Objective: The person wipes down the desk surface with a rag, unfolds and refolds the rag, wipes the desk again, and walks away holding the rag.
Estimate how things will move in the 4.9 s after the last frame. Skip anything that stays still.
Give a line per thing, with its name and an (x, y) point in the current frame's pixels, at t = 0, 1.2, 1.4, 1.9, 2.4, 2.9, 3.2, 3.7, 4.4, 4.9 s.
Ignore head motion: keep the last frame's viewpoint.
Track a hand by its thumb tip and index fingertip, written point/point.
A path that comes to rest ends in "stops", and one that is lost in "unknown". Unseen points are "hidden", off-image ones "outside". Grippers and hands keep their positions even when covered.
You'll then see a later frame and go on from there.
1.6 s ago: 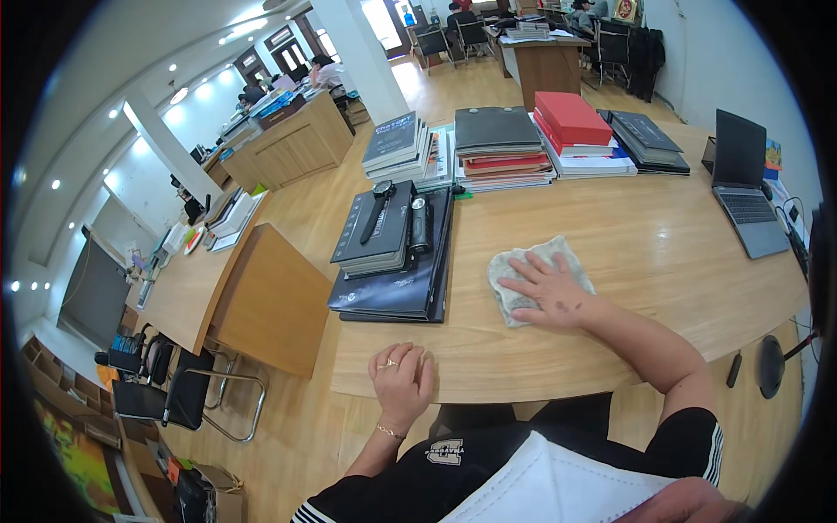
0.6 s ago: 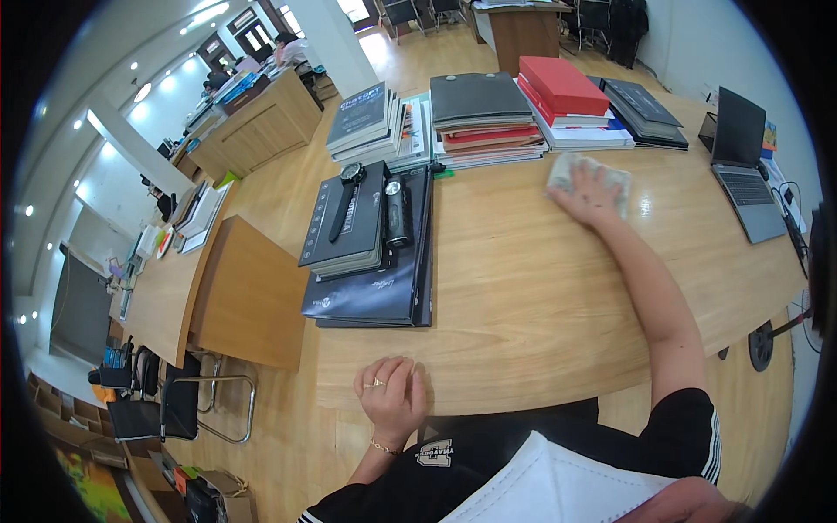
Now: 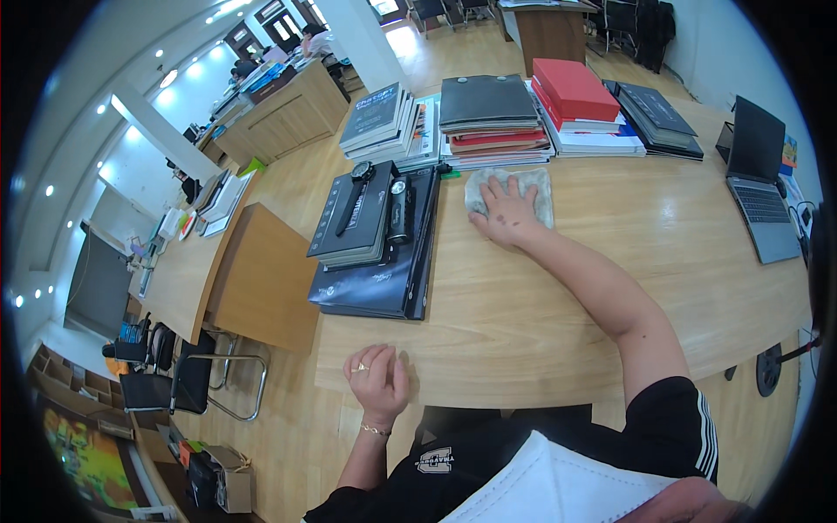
grey-white rag: (510, 197) (696, 284) (583, 281) (521, 331) (719, 287) (723, 287) (726, 287) (720, 284) (725, 288) (724, 272)
left hand: (397, 361)/(393, 350) (389, 336)/(374, 325) (388, 338)/(375, 327) (386, 336)/(374, 326) (384, 341)/(372, 331) (386, 339)/(377, 331) (385, 344)/(377, 337) (386, 337)/(379, 332) (384, 327)/(377, 322) (310, 307)/(294, 290)
right hand: (471, 217)/(486, 184) (666, 279)/(688, 256) (540, 299)/(559, 254) (503, 368)/(490, 330) (698, 289)/(713, 264) unknown

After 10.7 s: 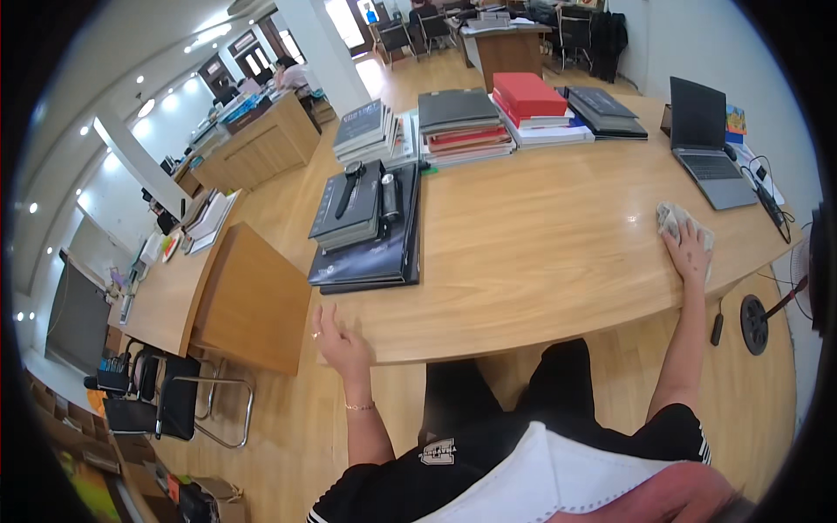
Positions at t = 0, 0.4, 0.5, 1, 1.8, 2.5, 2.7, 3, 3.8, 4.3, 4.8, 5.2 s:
grey-white rag: (684, 233) (683, 244) (686, 242) (683, 251) hidden hidden hidden (685, 247) (683, 249) (681, 255) (682, 243) (681, 234)
right hand: (664, 244)/(679, 227) (665, 263)/(680, 247) (666, 256)/(681, 238) (663, 254)/(678, 237) unknown

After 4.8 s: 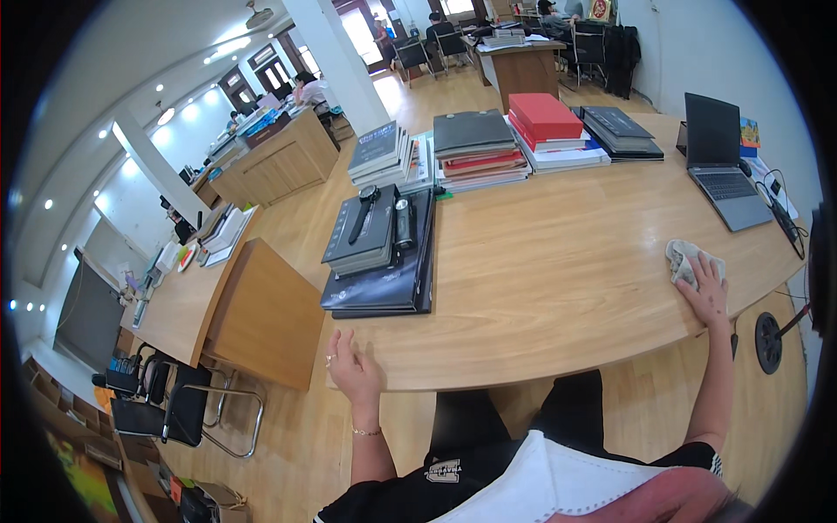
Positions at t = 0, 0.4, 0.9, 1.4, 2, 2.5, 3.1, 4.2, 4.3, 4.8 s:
grey-white rag: (698, 253) (698, 244) (688, 215) (543, 207) (526, 250) (715, 255) (669, 273) hidden hidden (612, 312)
left hand: (354, 357)/(350, 332) (356, 355)/(351, 335) (359, 353)/(354, 338) (362, 350)/(357, 336) (364, 344)/(352, 329) (364, 345)/(353, 332) (368, 342)/(356, 331) (334, 326)/(332, 321) (337, 326)/(335, 321) (346, 330)/(332, 324)

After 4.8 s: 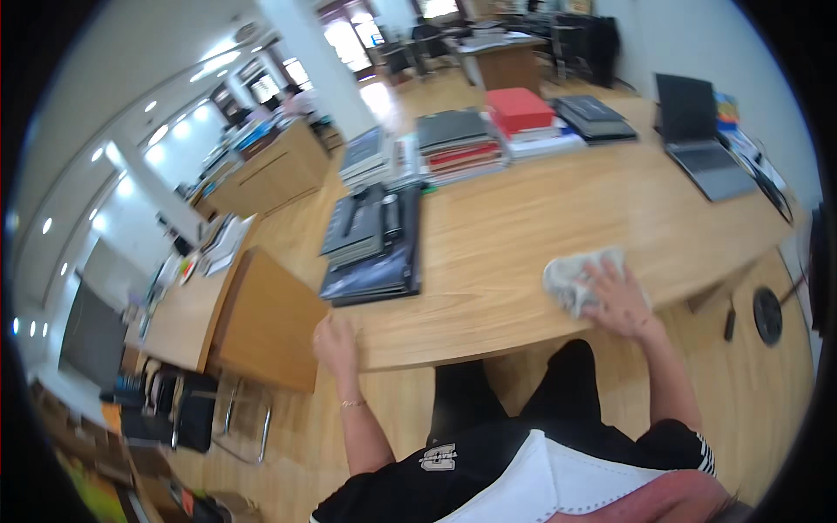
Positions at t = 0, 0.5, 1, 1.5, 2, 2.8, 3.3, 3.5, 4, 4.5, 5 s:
grey-white rag: (588, 281) (704, 219) (564, 180) (472, 224) (458, 312) (383, 351) (527, 308) (586, 280) (600, 265) (518, 297) (465, 307)
left hand: (341, 322)/(327, 318) (340, 332)/(329, 330) (344, 334)/(335, 332) (350, 332)/(341, 328) (330, 336)/(322, 331) (332, 328)/(331, 328) (329, 333)/(321, 338) (334, 327)/(326, 334) (332, 330)/(331, 341) (336, 329)/(339, 343) (338, 329)/(341, 342)
right hand: (583, 313)/(578, 278) (688, 220)/(702, 210) (539, 190)/(553, 172) (456, 248)/(453, 220) (453, 356)/(435, 318) (401, 376)/(368, 357) (543, 329)/(526, 305) (586, 297)/(579, 272) (587, 293)/(590, 258) (499, 327)/(500, 284) (448, 338)/(443, 303)

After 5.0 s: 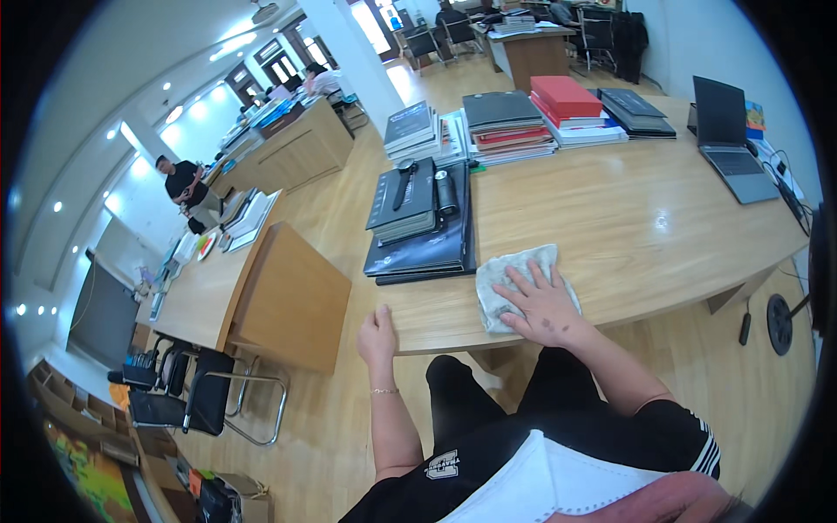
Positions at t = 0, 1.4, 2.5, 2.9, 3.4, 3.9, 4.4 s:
grey-white rag: (526, 288) (760, 237) (775, 232) (680, 248) (554, 284) (535, 289) (543, 285)
left hand: (386, 304)/(386, 318) (355, 316)/(349, 321) (351, 312)/(345, 335) (361, 307)/(359, 318) (369, 311)/(358, 309) (469, 298)/(453, 277) (513, 307)/(502, 278)
right hand: (507, 318)/(503, 283) (755, 232)/(761, 223) (767, 232)/(774, 227) (668, 267)/(674, 239) (536, 314)/(535, 276) (513, 319)/(511, 282) (521, 303)/(515, 299)

